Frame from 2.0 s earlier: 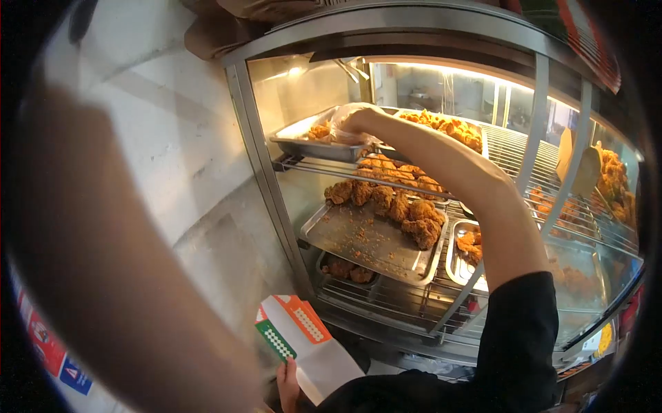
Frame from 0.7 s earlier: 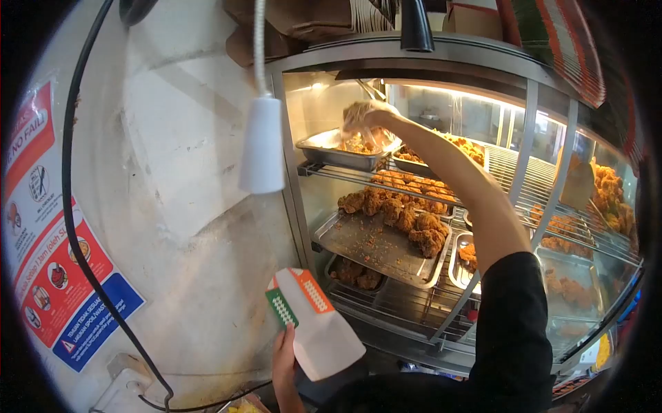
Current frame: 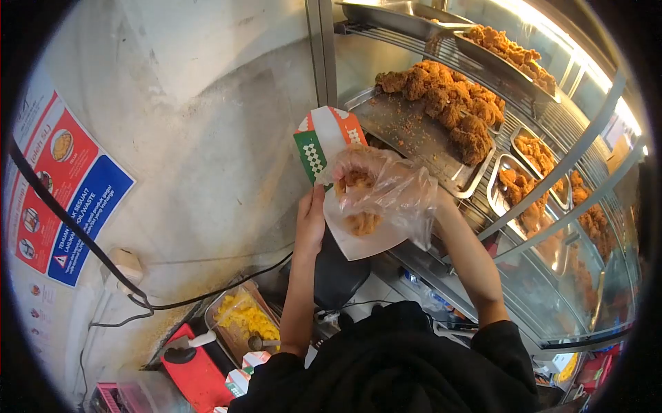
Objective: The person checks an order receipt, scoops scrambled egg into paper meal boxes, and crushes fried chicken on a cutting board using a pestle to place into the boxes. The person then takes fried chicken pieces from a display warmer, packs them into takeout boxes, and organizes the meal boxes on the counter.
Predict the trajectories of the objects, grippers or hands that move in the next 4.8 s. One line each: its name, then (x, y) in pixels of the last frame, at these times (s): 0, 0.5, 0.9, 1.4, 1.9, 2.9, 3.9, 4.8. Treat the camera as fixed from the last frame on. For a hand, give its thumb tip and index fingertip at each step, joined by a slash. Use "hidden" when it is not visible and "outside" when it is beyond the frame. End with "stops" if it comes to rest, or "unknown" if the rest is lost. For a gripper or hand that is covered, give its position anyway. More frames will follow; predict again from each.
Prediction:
white, green and orange takeout box (inner): (346, 184) (345, 186) (346, 187) (350, 192) (343, 206) (300, 285) (294, 356) outside
handful of fried chicken pieces: (359, 204) (361, 220) (358, 221) (361, 221) (355, 235) (325, 301) (322, 355) outside
left hand: (314, 186)/(332, 188) (314, 184)/(331, 186) (313, 184)/(328, 189) (317, 189)/(327, 193) (317, 210)/(332, 212) (282, 285)/(301, 291) (302, 374)/(301, 365) outside
right hand: (345, 202)/(344, 182) (360, 200)/(354, 174) (364, 176)/(372, 180) (460, 218)/(453, 227) (439, 275)/(439, 273) (392, 237)/(392, 232) (319, 298)/(307, 288) (462, 279)/(464, 273)

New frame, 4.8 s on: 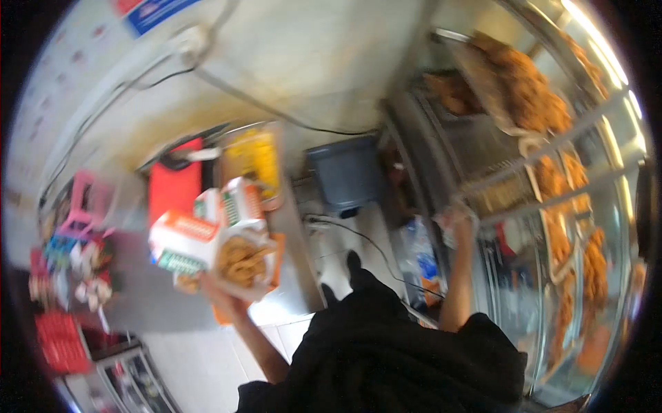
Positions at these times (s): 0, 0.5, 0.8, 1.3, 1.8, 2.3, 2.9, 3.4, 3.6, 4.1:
white, green and orange takeout box (inner): (215, 254) (240, 253) (243, 298) (148, 275) (157, 268) stops
white, green and orange takeout box (outer): hidden hidden hidden (171, 345) (187, 343) outside outside hidden hidden hidden
handful of fried chicken pieces: (243, 260) (262, 277) (261, 323) (151, 294) (163, 288) stops
left hand: (201, 274)/(209, 258) (220, 273)/(235, 266) (216, 307)/(235, 294) (165, 349)/(160, 342) (179, 348)/(174, 337) (352, 396)/(363, 380) (400, 385)/(404, 380) (394, 291)/(400, 288) (369, 249)/(361, 228) (209, 146)/(219, 140)
right hand: (441, 214)/(446, 215) (307, 194)/(306, 185) (257, 299)/(250, 289) (158, 276)/(163, 270) (159, 325)/(158, 311) outside outside (424, 225)/(435, 223) (367, 198)/(380, 190) (253, 252)/(247, 247)

